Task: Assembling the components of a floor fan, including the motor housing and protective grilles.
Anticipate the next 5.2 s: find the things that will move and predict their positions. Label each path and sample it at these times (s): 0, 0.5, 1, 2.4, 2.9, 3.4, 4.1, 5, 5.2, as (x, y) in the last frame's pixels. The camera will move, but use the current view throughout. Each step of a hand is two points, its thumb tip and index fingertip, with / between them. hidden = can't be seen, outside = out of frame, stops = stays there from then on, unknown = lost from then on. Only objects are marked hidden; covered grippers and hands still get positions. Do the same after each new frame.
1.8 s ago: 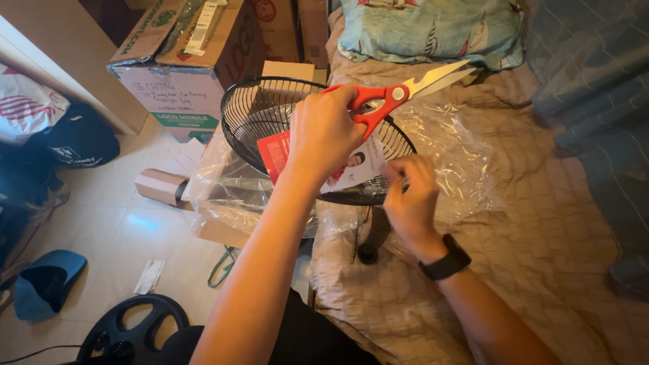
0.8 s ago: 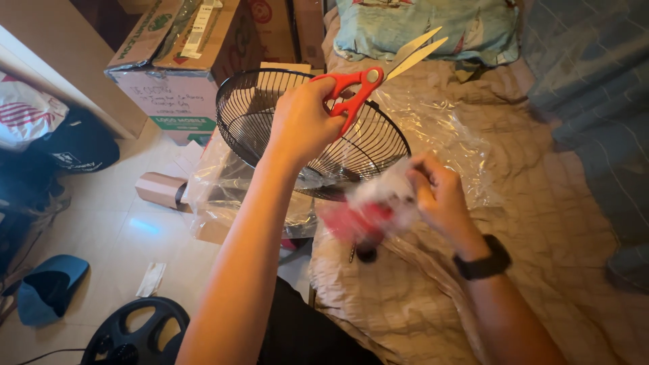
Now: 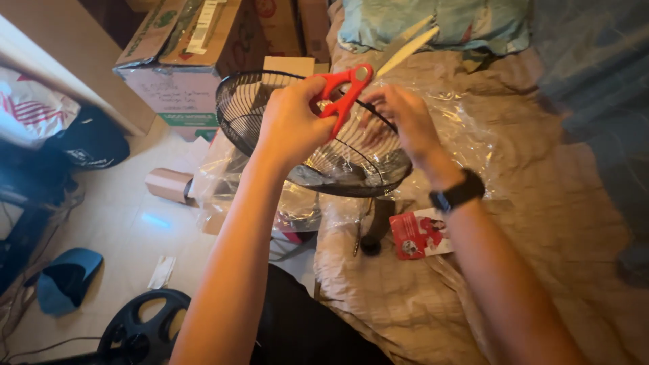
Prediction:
red-handled scissors: (360, 76) (323, 94) (315, 89) (330, 99) (331, 95) (331, 94) (329, 90) (338, 73) (335, 69)
left hand: (339, 114)/(332, 97) (311, 123)/(311, 103) (305, 121)/(302, 104) (310, 134)/(302, 94) (312, 134)/(303, 93) (309, 128)/(302, 98) (310, 129)/(304, 97) (319, 110)/(306, 101) (320, 108)/(305, 101)
right hand: (377, 102)/(368, 104) (340, 145)/(330, 143) (337, 134)/(326, 141) (340, 119)/(337, 132) (343, 106)/(340, 122) (336, 112)/(328, 127) (353, 107)/(339, 111) (373, 109)/(357, 101) (371, 101)/(353, 103)

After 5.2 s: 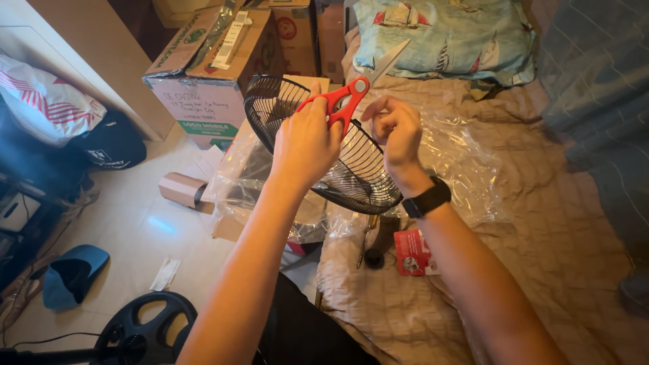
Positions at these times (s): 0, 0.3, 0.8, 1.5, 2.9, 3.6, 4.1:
red-handled scissors: (358, 87) (358, 84) (369, 90) (445, 165) (407, 261) stops
black wire fan grille: (323, 144) (322, 143) (321, 141) (327, 138) (307, 145) (303, 127) (319, 144)
left hand: (337, 121)/(323, 114) (339, 122)/(325, 112) (345, 117)/(336, 102) (380, 140)/(357, 110) (301, 123)/(274, 96) (248, 153)/(255, 153) (216, 158)/(197, 156)
right hand: (386, 118)/(368, 118) (342, 94)/(339, 103) (359, 95)/(357, 105) (437, 160)/(434, 175) (345, 192)/(345, 183) (372, 171)/(370, 166) (455, 148)/(439, 162)

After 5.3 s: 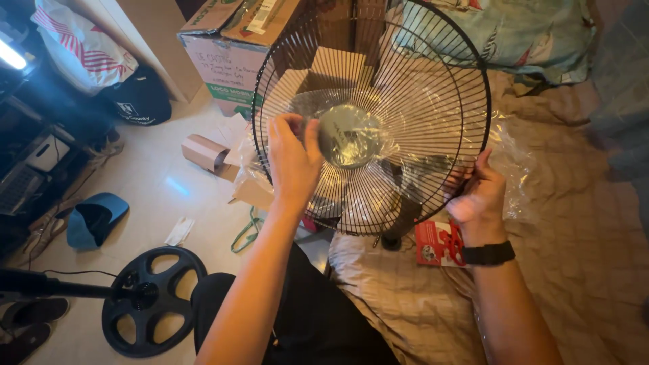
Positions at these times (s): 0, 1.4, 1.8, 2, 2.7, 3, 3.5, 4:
black wire fan grille: (365, 120) (368, 112) (364, 117) (365, 121) (336, 173) (337, 172) (327, 167) (308, 175)
clear protective film piece: (350, 136) (340, 128) (350, 136) (356, 141) (328, 178) (332, 181) (329, 175) (323, 178)
left hand: (315, 125)/(302, 125) (320, 119)/(306, 116) (303, 123)/(306, 123) (311, 133)/(313, 127) (297, 162)/(288, 164) (305, 168)/(297, 169) (312, 180)/(303, 174) (310, 184)/(301, 178)
right hand: (492, 144)/(473, 169) (497, 141)/(476, 167) (496, 148)/(473, 156) (473, 129)/(476, 134) (396, 158)/(423, 162) (398, 159)/(427, 158) (400, 154)/(426, 158) (389, 163)/(406, 169)

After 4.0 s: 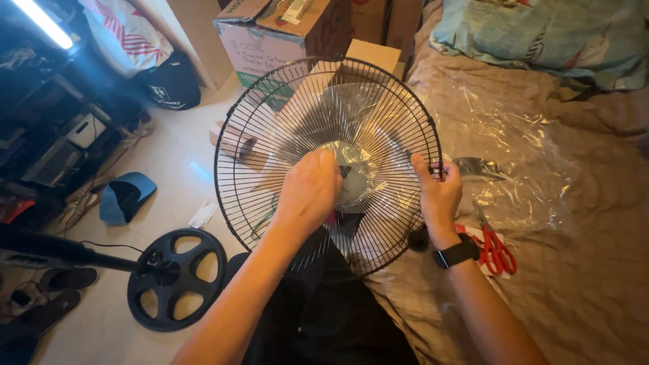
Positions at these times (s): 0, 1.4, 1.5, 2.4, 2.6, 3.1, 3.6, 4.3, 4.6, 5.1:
red-handled scissors: (489, 237) (489, 237) (489, 237) (489, 237) (489, 237) (477, 244) (490, 241) (322, 149) (278, 166) (297, 157)
black wire fan grille: (333, 169) (337, 148) (336, 145) (320, 149) (318, 154) (320, 146) stops
clear protective film piece: (347, 173) (334, 142) (332, 140) (320, 147) (318, 151) (314, 140) (314, 140) (314, 140) (308, 144) (316, 141)
left hand: (338, 177)/(330, 171) (313, 113)/(308, 118) (312, 113)/(307, 119) (408, 161)/(408, 155) (484, 221)/(480, 219) (532, 270)/(526, 256) (516, 273)/(513, 269) (328, 177)/(334, 158) (273, 193)/(289, 176) (300, 180)/(304, 177)
right hand: (415, 161)/(431, 168) (398, 150)/(423, 143) (393, 151)/(418, 143) (351, 185)/(361, 166) (345, 189)/(360, 165) (337, 191)/(350, 169) (334, 191)/(345, 173) (311, 146)/(319, 129) (303, 131)/(305, 129) (316, 129)/(318, 129)

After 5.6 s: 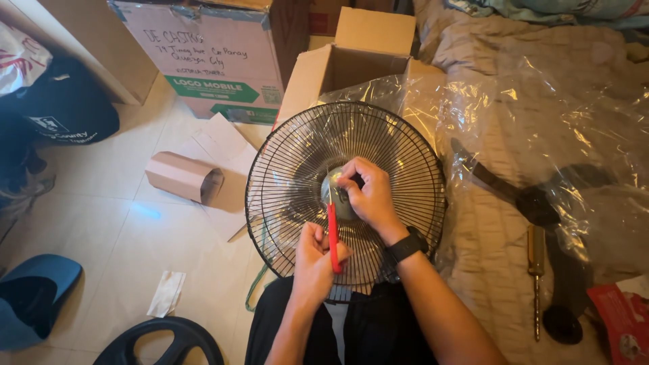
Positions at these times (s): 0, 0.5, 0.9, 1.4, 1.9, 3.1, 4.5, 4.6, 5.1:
red-handled scissors: (332, 218) (314, 184) (580, 271) outside stops
clear protective film piece: (340, 188) (339, 191) (354, 184) (343, 193) (343, 190) (348, 188) (362, 186) stops
left hand: (345, 248)/(322, 237) (339, 208)/(316, 204) (530, 279)/(534, 258) (467, 256)/(465, 243) (335, 201)/(333, 190) (333, 191)/(327, 191) (329, 195)/(329, 191) (328, 192)/(327, 189) (330, 175)/(331, 169)
right hand: (340, 181)/(347, 181) (341, 178)/(347, 178) (347, 196)/(353, 182) (352, 198)/(343, 186) (354, 187)/(350, 183) (357, 194)/(361, 191) (340, 226)/(348, 214) (341, 223)/(348, 218) (357, 215)/(365, 225)

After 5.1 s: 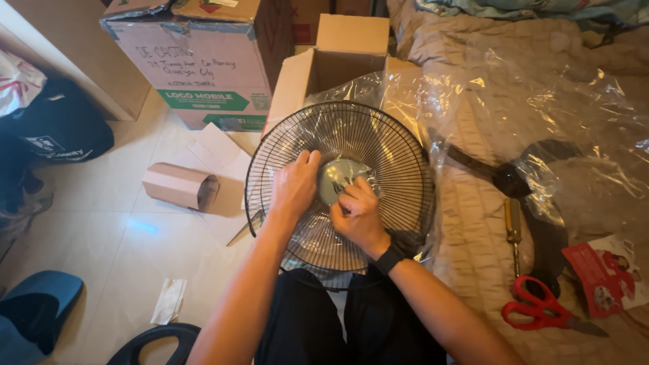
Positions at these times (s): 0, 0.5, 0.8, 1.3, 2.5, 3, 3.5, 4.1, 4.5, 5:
clear protective film piece: (343, 180) (346, 172) (340, 178) (344, 185) (352, 177) (345, 191) (340, 189) (330, 227) (301, 173) (326, 140)
left hand: (312, 168)/(313, 163) (328, 165)/(313, 167) (321, 176)/(323, 169) (328, 154)/(330, 147) (354, 173)/(354, 169) (378, 205)/(367, 207) (364, 193)/(340, 188) (329, 241)/(326, 236) (308, 186)/(306, 185) (329, 141)/(321, 131)
right hand: (337, 203)/(345, 211) (338, 176)/(355, 165) (345, 164)/(355, 169) (362, 166)/(361, 177) (365, 173)/(356, 150) (367, 169)/(358, 146) (366, 170)/(359, 146) (360, 171)/(364, 143) (336, 189)/(345, 153) (347, 195)/(360, 159)

